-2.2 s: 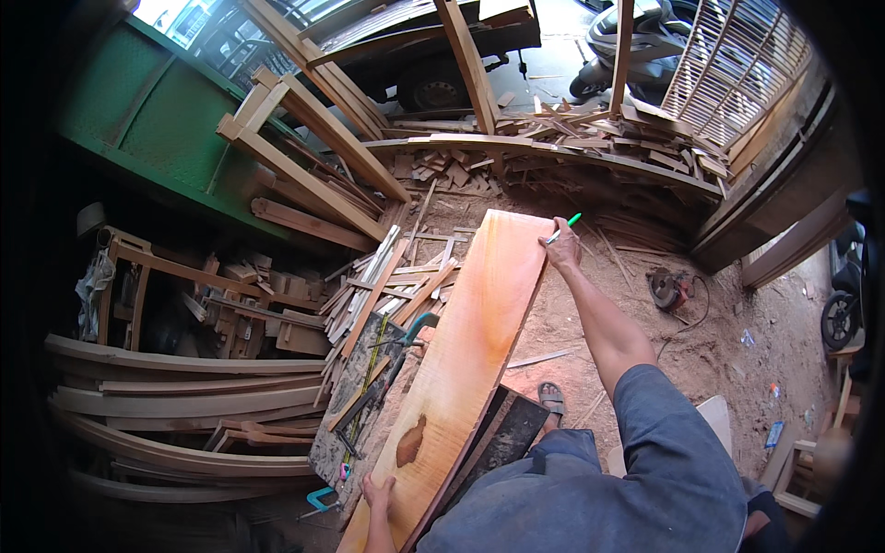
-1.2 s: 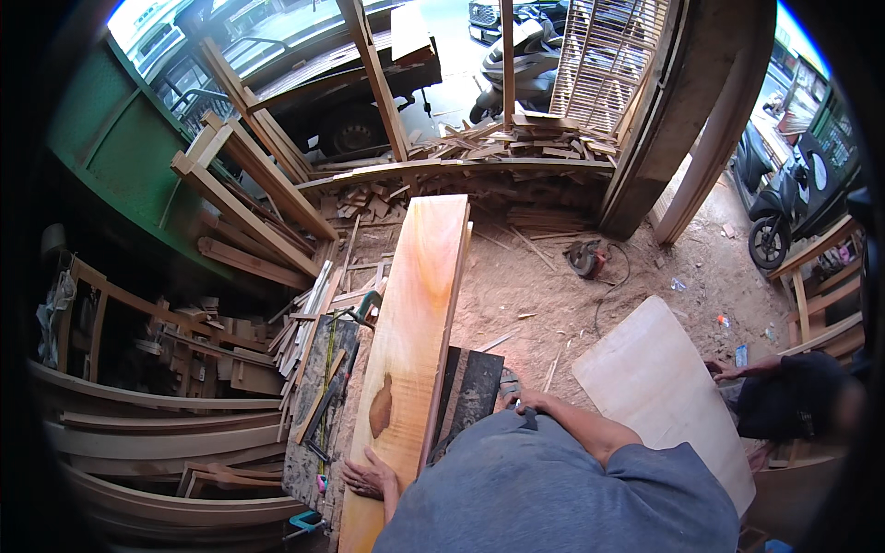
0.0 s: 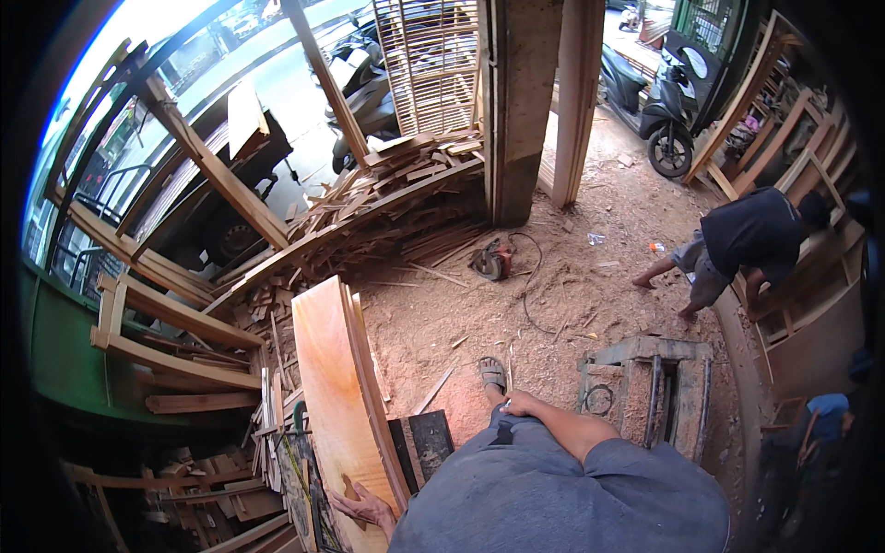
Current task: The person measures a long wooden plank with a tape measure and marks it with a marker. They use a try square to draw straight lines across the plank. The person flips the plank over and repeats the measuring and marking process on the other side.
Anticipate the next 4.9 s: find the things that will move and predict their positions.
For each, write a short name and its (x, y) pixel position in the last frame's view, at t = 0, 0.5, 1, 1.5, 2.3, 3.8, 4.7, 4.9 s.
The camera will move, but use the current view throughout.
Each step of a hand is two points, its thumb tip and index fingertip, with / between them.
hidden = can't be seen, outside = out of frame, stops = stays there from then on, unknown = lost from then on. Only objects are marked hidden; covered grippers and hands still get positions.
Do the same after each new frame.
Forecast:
green-capped marker: (505, 404) (534, 376) (531, 357) (518, 334) (497, 297) (439, 223) (251, 154) (261, 141)
right hand: (498, 414)/(504, 406) (524, 380)/(532, 378) (520, 358)/(528, 357) (525, 358)/(532, 359) (490, 303)/(491, 298) (427, 215)/(438, 227) (253, 161)/(253, 153) (250, 158)/(248, 152)

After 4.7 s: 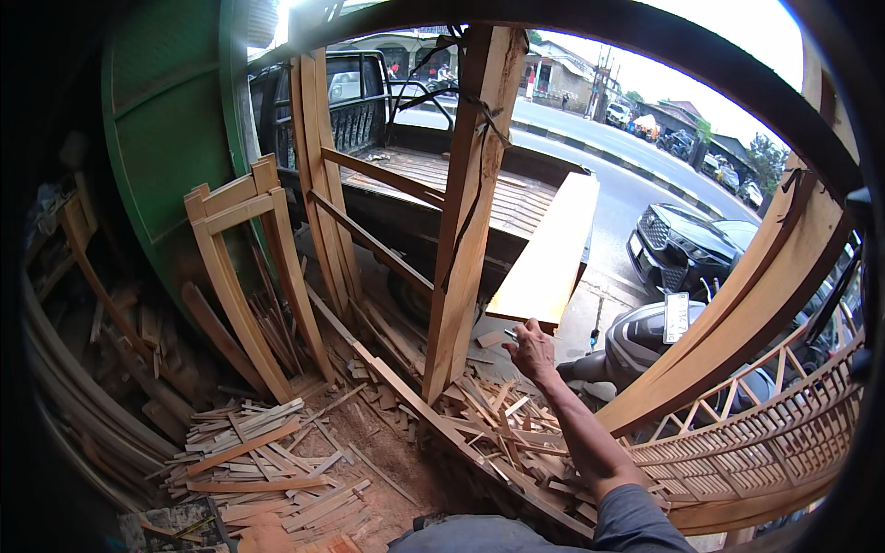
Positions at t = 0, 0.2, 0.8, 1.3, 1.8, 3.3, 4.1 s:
green-capped marker: (513, 335) (543, 328) (550, 348) (510, 484) (582, 414) (683, 438) hidden
long pinkish wooden plank: (556, 242) (555, 243) (563, 259) (527, 325) (527, 330) (602, 361) (596, 415)
left hand: (289, 545)/(273, 552) (289, 538)/(272, 545) (290, 524)/(273, 530) (425, 439)/(442, 440) (513, 451)/(520, 443) (650, 545)/(651, 494) (571, 362)/(567, 378)
right hand: (504, 346)/(516, 335) (509, 325)/(516, 316) (537, 342)/(540, 343) (491, 491)/(494, 477) (561, 418)/(584, 415) (662, 452)/(657, 453) outside

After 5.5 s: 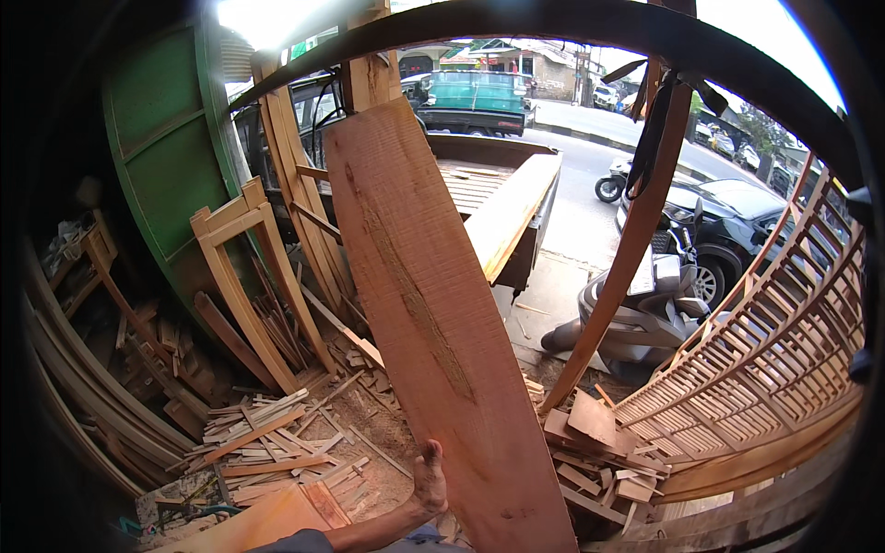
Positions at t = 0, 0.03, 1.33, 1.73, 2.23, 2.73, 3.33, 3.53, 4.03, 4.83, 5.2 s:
green-capped marker: hidden hidden hidden hidden hidden hidden (425, 492) (415, 492) (374, 497) (215, 535) (217, 534)
long pinkish wooden plank: (456, 366) (450, 370) (256, 525) outside outside outside outside outside outside outside (250, 551)
left hand: (433, 440)/(453, 433) (425, 444)/(445, 437) outside outside outside outside outside outside outside outside (165, 527)/(164, 530)
right hand: outside outside (474, 497)/(470, 483) (409, 488)/(405, 476) (399, 465)/(398, 459) (324, 463)/(334, 457) (404, 483)/(412, 495) (395, 488)/(404, 497) (361, 502)/(375, 505) (213, 542)/(212, 537) (215, 538)/(217, 535)

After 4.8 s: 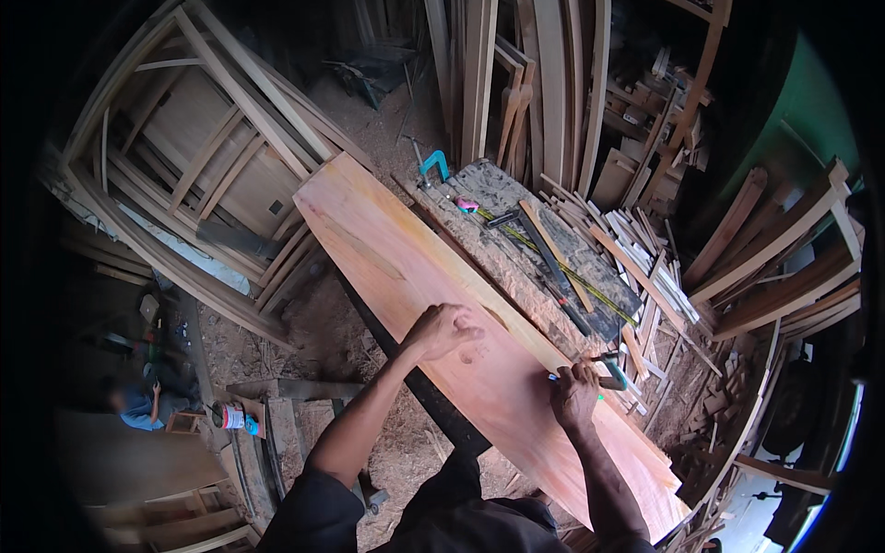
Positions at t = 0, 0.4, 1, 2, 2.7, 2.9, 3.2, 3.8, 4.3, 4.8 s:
green-capped marker: (570, 383) (569, 380) (567, 391) (570, 381) (544, 480) (567, 528) (592, 521) (598, 522) (599, 516) (607, 521)
long pinkish wooden plank: (477, 366) (516, 353) stops
pink tape measure with yellow blade: (467, 206) (467, 206) (468, 211) (434, 235) (400, 342) (447, 372) (485, 384) (486, 382) (482, 381) (491, 406)
left hand: (482, 334)/(466, 318) (492, 239)/(483, 233) (491, 210)/(489, 204) (447, 246)/(434, 237) (417, 351)/(405, 351) (461, 389)/(452, 377) (495, 408)/(487, 391) (497, 406)/(489, 390) (494, 407)/(486, 390) (502, 423)/(494, 406)
right hand: (553, 378)/(562, 375) (557, 371)/(567, 378) (552, 383)/(565, 386) (551, 370)/(565, 376) (541, 469)/(541, 474) (567, 520)/(566, 522) (593, 520)/(601, 516) (601, 511)/(602, 511) (599, 504)/(602, 505) (604, 510)/(608, 511)

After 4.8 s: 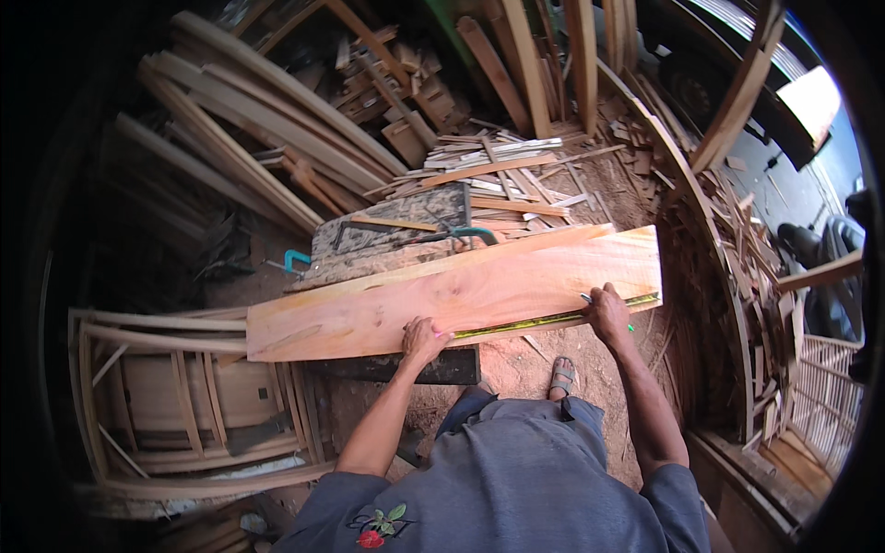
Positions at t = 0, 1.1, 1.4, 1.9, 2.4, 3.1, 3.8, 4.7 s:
green-capped marker: (606, 311) (615, 293) (615, 294) (689, 309) (685, 309) (682, 303) (545, 315) (420, 324)
pink tape measure with yellow blade: (436, 336) (348, 348) (348, 347) (341, 345) (339, 345) (339, 344) (347, 347) (357, 347)
left hand: (450, 337)/(434, 333) (357, 347)/(345, 339) (355, 347)/(343, 340) (351, 347)/(340, 341) (350, 347)/(338, 340) (351, 347)/(338, 339) (355, 346)/(342, 338) (355, 344)/(351, 336)
right hand: (590, 307)/(595, 304) (608, 302)/(619, 303) (607, 301)/(619, 301) (693, 297)/(687, 299) (681, 300)/(680, 301) (677, 297)/(678, 297) (533, 315)/(541, 314) (408, 332)/(413, 330)

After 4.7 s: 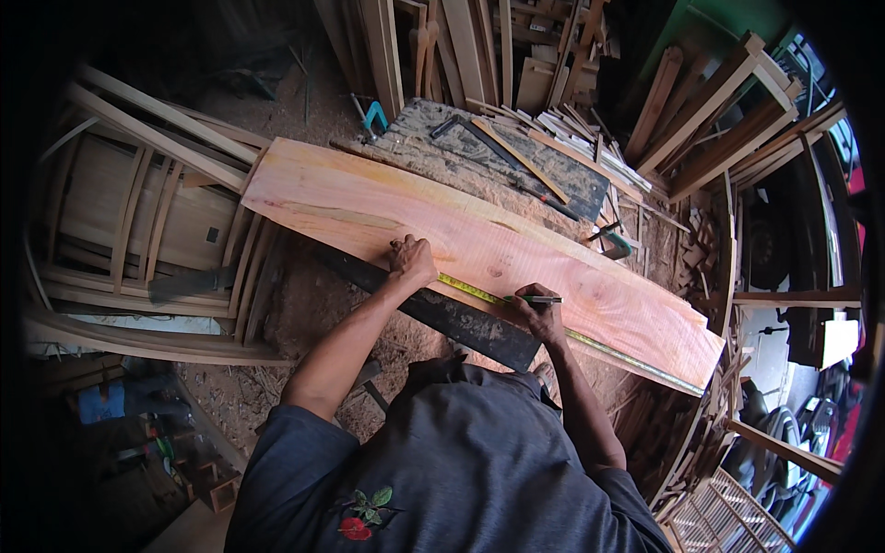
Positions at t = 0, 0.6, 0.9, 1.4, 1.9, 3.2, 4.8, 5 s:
green-capped marker: (534, 299) (535, 300) (539, 300) (584, 335) (566, 358) (411, 264) (425, 267) (433, 265)
pink tape measure with yellow blade: (422, 271) (424, 273) (427, 274) (421, 274) (326, 283) (254, 188) (256, 200) (257, 197)
left hand: (425, 268)/(419, 253) (426, 269)/(421, 253) (430, 271)/(423, 256) (429, 275)/(418, 263) (340, 294)/(327, 284) (263, 194)/(258, 190) (264, 205)/(259, 199) (265, 202)/(259, 195)
right hand: (515, 298)/(518, 298) (514, 301)/(517, 300) (519, 296)/(522, 295) (564, 332)/(576, 318) (546, 349)/(557, 350) (408, 266)/(409, 256) (421, 261)/(423, 264) (426, 257)/(431, 265)

